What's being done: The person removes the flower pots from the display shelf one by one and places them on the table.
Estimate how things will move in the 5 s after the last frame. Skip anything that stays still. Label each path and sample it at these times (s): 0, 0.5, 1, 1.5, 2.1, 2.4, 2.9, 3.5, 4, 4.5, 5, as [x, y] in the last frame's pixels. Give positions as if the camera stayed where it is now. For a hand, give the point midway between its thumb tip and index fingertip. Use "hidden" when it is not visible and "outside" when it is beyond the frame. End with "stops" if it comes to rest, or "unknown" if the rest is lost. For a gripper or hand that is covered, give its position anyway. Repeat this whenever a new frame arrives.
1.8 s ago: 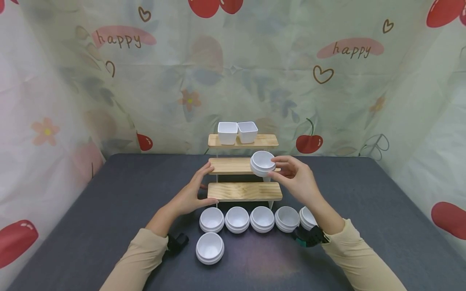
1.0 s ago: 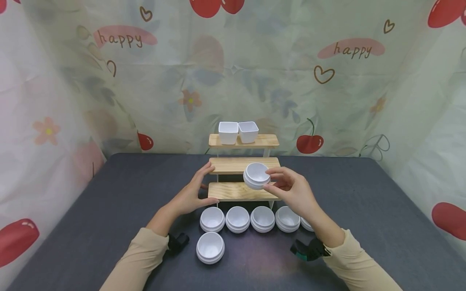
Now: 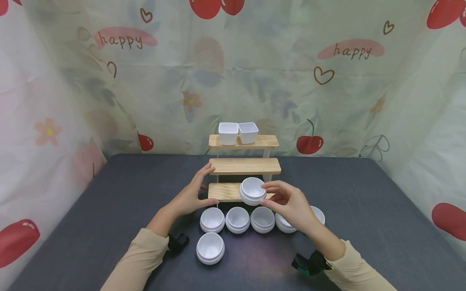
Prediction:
round white flower pot: [253, 191] [251, 197] [249, 203] [246, 212] [243, 221] [242, 226] [241, 232] [239, 238] [239, 242] stops
right hand: [260, 193] [259, 199] [257, 206] [254, 212] [253, 221] [252, 225] [251, 231] [250, 236] [248, 239] stops

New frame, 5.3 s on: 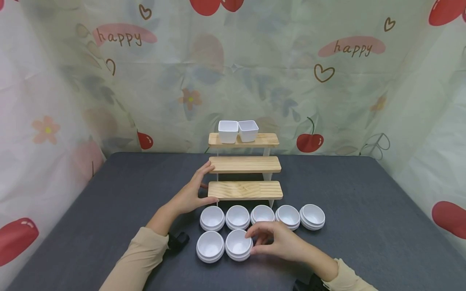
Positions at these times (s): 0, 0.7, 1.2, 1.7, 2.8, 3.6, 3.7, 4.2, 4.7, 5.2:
right hand: [248, 241] [249, 242] [248, 241] [251, 238] [262, 174] [259, 134] [257, 132] stops

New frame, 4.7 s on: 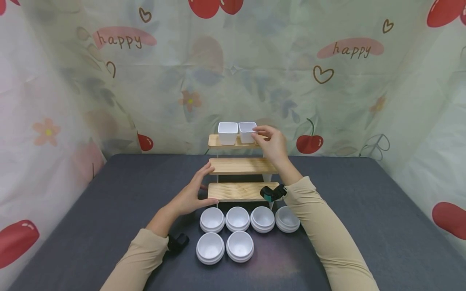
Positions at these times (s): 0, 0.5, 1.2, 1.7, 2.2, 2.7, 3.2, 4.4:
square white flower pot: [248, 133] [251, 132] [253, 132] [255, 136] [256, 139] [259, 145] [260, 149] [264, 164]
right hand: [252, 132] [254, 132] [257, 134] [259, 137] [261, 140] [264, 145] [265, 151] [271, 167]

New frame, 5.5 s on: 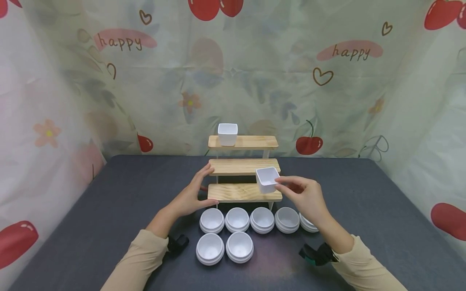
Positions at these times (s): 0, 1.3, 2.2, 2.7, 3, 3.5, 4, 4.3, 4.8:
square white flower pot: [267, 179] [270, 198] [269, 215] [267, 223] [267, 228] [267, 233] [267, 239] [267, 242] [267, 244]
right hand: [274, 183] [277, 201] [276, 218] [275, 226] [276, 230] [276, 235] [276, 242] [276, 244] [274, 247]

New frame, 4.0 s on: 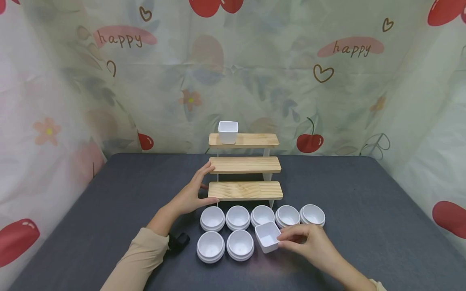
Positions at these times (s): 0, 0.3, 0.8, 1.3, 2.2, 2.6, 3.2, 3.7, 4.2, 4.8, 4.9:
right hand: [277, 239] [277, 242] [275, 244] [275, 246] [276, 243] [278, 229] [273, 200] [263, 172] [250, 149] [238, 135] [237, 134]

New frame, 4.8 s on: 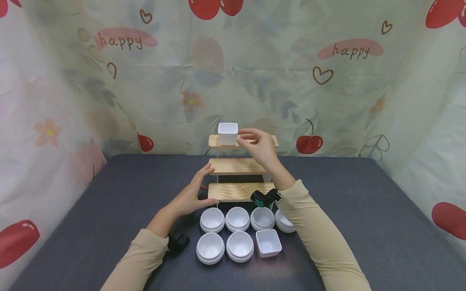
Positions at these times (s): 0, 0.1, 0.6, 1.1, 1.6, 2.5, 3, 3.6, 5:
square white flower pot: [228, 133] [228, 133] [228, 133] [228, 134] [231, 134] [243, 143] [251, 148] [258, 158] [272, 181]
right hand: [238, 136] [236, 135] [234, 134] [235, 134] [238, 134] [251, 144] [260, 151] [267, 160] [282, 184]

